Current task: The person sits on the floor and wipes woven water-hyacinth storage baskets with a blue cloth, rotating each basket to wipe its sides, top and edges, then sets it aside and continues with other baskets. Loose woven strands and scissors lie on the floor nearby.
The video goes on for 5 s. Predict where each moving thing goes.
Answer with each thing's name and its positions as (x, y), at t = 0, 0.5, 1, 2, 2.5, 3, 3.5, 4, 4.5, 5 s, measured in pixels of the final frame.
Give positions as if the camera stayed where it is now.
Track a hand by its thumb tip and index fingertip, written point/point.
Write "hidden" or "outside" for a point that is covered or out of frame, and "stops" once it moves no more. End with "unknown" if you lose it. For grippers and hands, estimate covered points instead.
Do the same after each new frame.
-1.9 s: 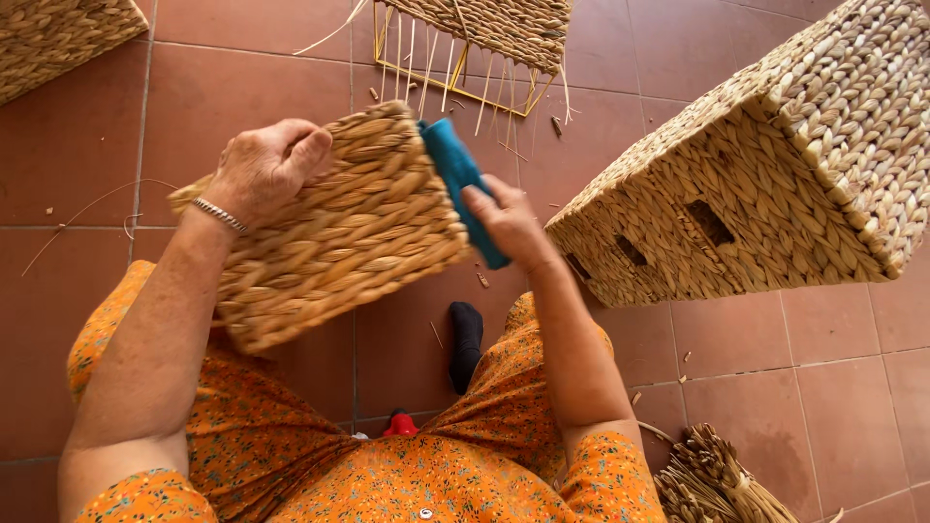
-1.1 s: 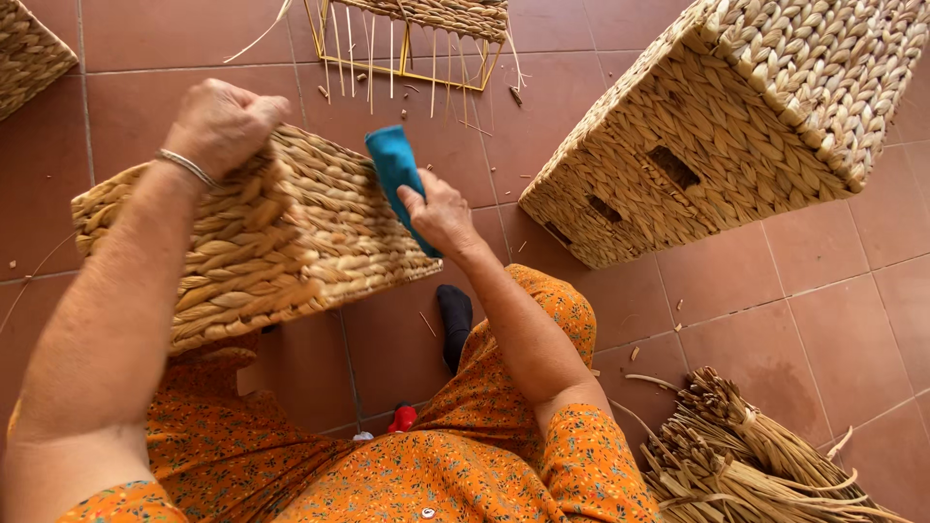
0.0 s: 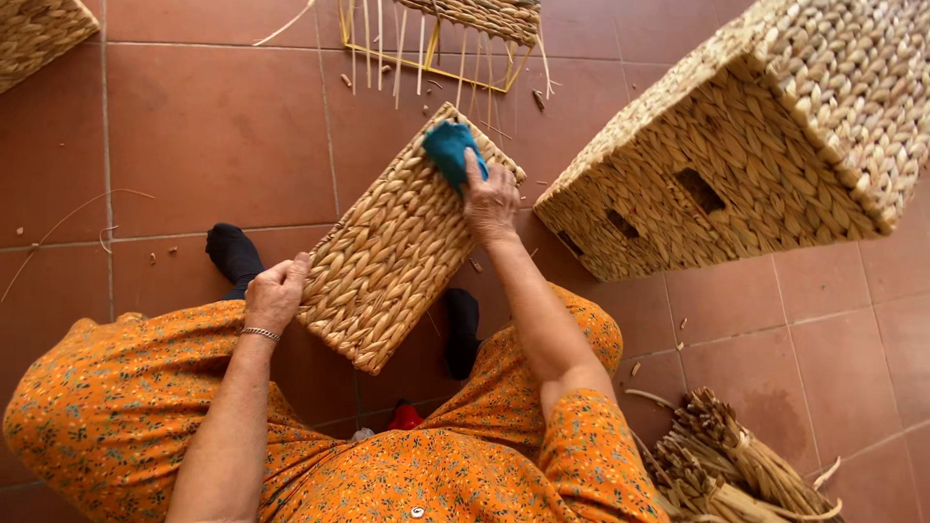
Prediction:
blue cloth: (455, 154) (351, 246) (357, 225) (328, 284) (400, 186) (443, 151) (313, 325) (426, 178) (457, 163) (315, 324)
left hand: (303, 258)/(298, 276) (302, 250)/(300, 266) (304, 243)/(302, 257) (303, 247)/(305, 265) (302, 240)/(304, 253) (301, 238)/(305, 254) (299, 245)/(302, 265) stops
right hand: (471, 182)/(461, 144) (394, 257)/(365, 243) (389, 249)/(376, 227) (370, 303)/(343, 277) (426, 223)/(416, 191) (455, 184)/(462, 147) (357, 340)/(330, 320) (441, 220)/(441, 180) (474, 196)/(480, 160) (358, 348)/(330, 321)

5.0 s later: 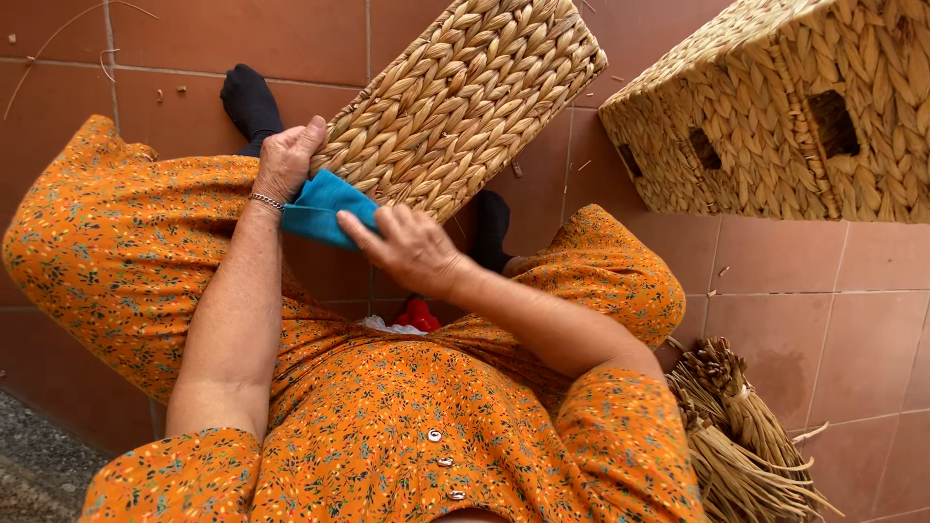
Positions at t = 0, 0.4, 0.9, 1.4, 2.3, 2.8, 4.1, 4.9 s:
small rectangular woven basket: (455, 109) (451, 117) (456, 112) (454, 117) (467, 146) (470, 167) (444, 137) (441, 145)
blue cloth: (331, 211) (576, 25) (352, 198) (478, 57) (584, 41) (601, 76) (522, 61) (451, 99)
left hand: (320, 119)/(326, 141) (319, 121)/(333, 139) (320, 120)/(339, 147) (310, 111)/(339, 148) (388, 171)/(398, 163) (415, 198)/(415, 201) (372, 93)/(370, 96) (357, 91)/(359, 116)
right hand: (377, 244)/(348, 211) (563, 43)/outside (408, 216)/(375, 193) (488, 119)/(503, 61) (577, 79)/(614, 35) (594, 110)/(633, 73) (532, 113)/(548, 58) (494, 145)/(480, 104)

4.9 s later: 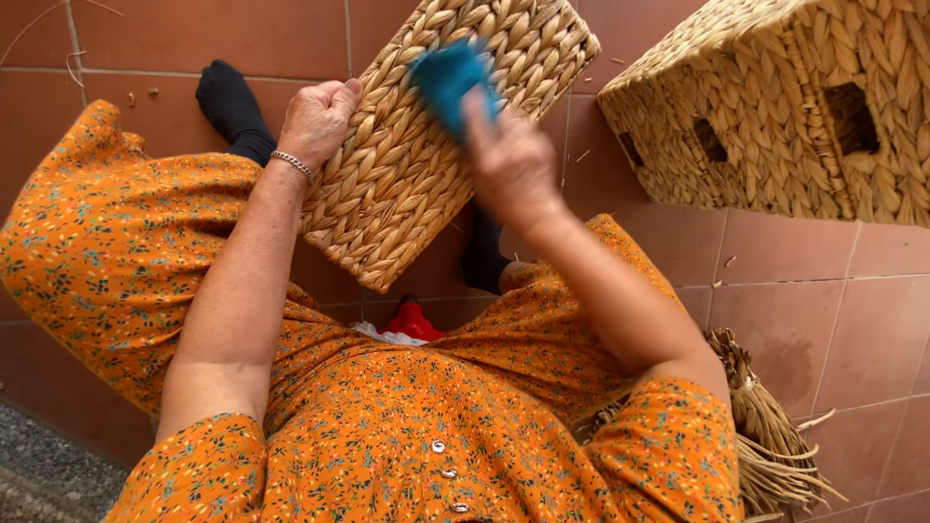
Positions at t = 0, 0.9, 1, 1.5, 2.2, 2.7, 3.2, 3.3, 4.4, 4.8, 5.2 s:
blue cloth: (453, 87) (342, 226) (333, 261) (543, 50) (565, 43) (328, 260) (576, 24) (496, 34) (333, 215) (460, 62) (446, 76)
left hand: (357, 80)/(360, 105) (361, 87)/(367, 116) (353, 91)/(365, 113) (355, 90)/(370, 111) (354, 89)/(371, 107) (324, 74)/(353, 100) (341, 77)/(356, 97) (334, 73)/(354, 99) (325, 68)/(356, 100) (334, 75)/(355, 99) (329, 69)/(355, 99)
right hand: (497, 134)/(483, 92) (395, 255)/(363, 226) (387, 271)/(343, 252) (564, 65)/(553, 10) (558, 34)/outside (376, 284)/(335, 261) (568, 43)/outside (529, 92)/(521, 37) (384, 247)/(349, 218) (511, 105)/(484, 73) (479, 132)/(472, 96)

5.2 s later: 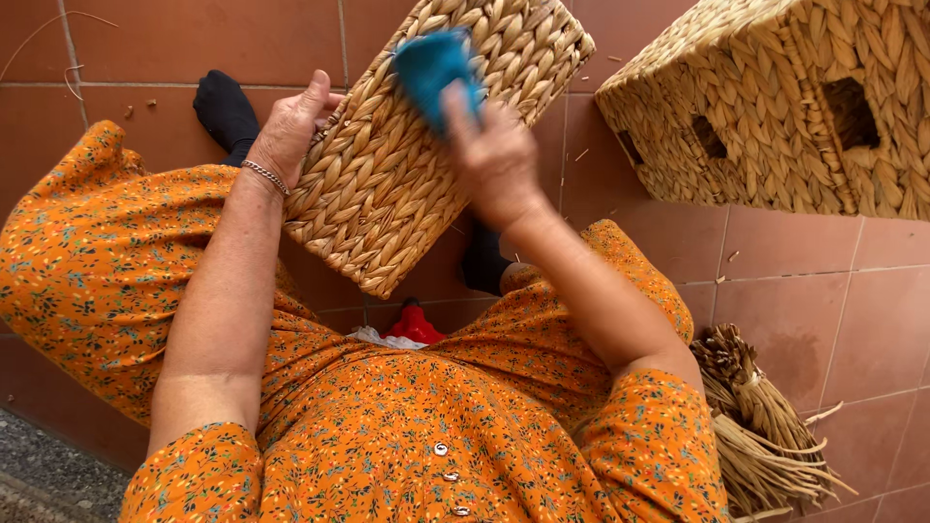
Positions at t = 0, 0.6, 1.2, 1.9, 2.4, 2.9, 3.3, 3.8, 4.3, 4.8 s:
small rectangular woven basket: (433, 138) (435, 136) (436, 129) (435, 135) (429, 137) (444, 135) (471, 105) (457, 23) (467, 36) outside
blue cloth: (436, 78) (542, 17) (324, 270) (359, 164) (490, 55) (602, 48) (695, 6) (464, 3) outside (325, 49)
left hand: (319, 75)/(347, 103) (311, 72)/(349, 100) (312, 70)/(351, 99) (315, 70)/(348, 99) (341, 67)/(361, 96) outside/(440, 9) outside/(433, 0) (307, 13)/outside outside/(370, 4) outside
right hand: (472, 134)/(463, 98) (540, 46)/outside (380, 283)/(328, 270) (408, 204)/(385, 176) (534, 98)/(509, 57) (603, 54)/(608, 38) outside (486, 89)/outside outside (389, 121)/(366, 57)

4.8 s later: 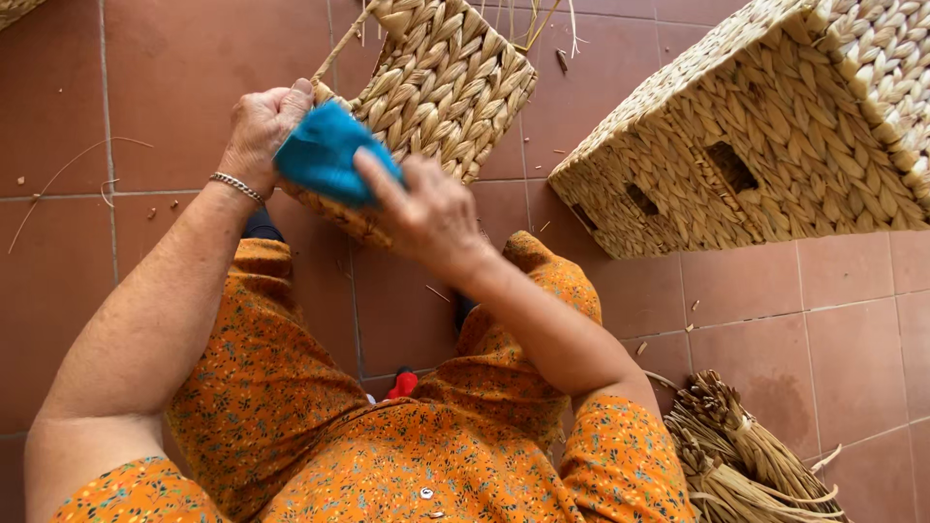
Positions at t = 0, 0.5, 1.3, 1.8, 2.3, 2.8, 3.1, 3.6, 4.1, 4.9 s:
small rectangular woven basket: (414, 119) (427, 138) (423, 137) (427, 141) (402, 126) (431, 146) (403, 123) (426, 141) stops
blue cloth: (334, 154) (448, 47) (433, 72) (500, 40) (316, 216) (479, 49) (313, 202) (448, 65) (467, 35) (465, 34)
left hand: (306, 84)/(306, 125) (336, 108)/(336, 133) (326, 103)/(322, 127) (335, 114)/(323, 141) (288, 85)/(283, 116) (334, 109)/(329, 138) (290, 85)/(296, 118) (327, 105)/(325, 139) (324, 105)/(326, 138) (333, 115)/(340, 139)
right hand: (381, 204)/(365, 157) (463, 116)/(474, 60) (456, 144)/(461, 84) (500, 82)/(531, 33) (383, 252)/(348, 214) (479, 108)/(502, 55) (382, 242)/(351, 202) (464, 135)/(475, 80) (481, 89)/(502, 38) (477, 77)/(498, 27)

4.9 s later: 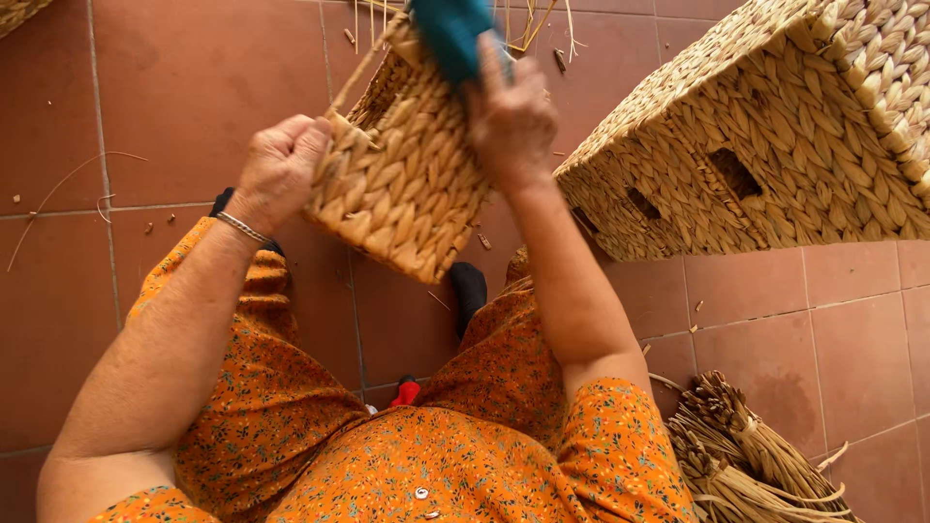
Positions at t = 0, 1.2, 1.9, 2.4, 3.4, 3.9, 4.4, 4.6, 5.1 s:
small rectangular woven basket: (421, 148) (412, 123) (413, 127) (433, 143) (431, 143) (429, 145) (397, 192) (339, 199) (295, 202)
blue cloth: (458, 36) (338, 178) (360, 156) (513, 28) (429, 90) (488, 33) (515, 107) (467, 125) (409, 158)
left hand: (325, 124)/(332, 147) (286, 104)/(311, 126) (297, 104)/(322, 139) (343, 136)/(365, 148) (333, 125)/(358, 142) (340, 140)/(360, 149) (278, 179)/(302, 188) (235, 125)/(264, 114) (252, 87)/(243, 116)
right hand: (471, 81)/(492, 29) (396, 233)/(371, 190) (412, 212)/(389, 168) (504, 58)/(534, 12) (455, 158)/(454, 109) (495, 82)/(515, 31) (531, 116)/(520, 103) (490, 149)/(480, 123) (422, 185)/(431, 150)

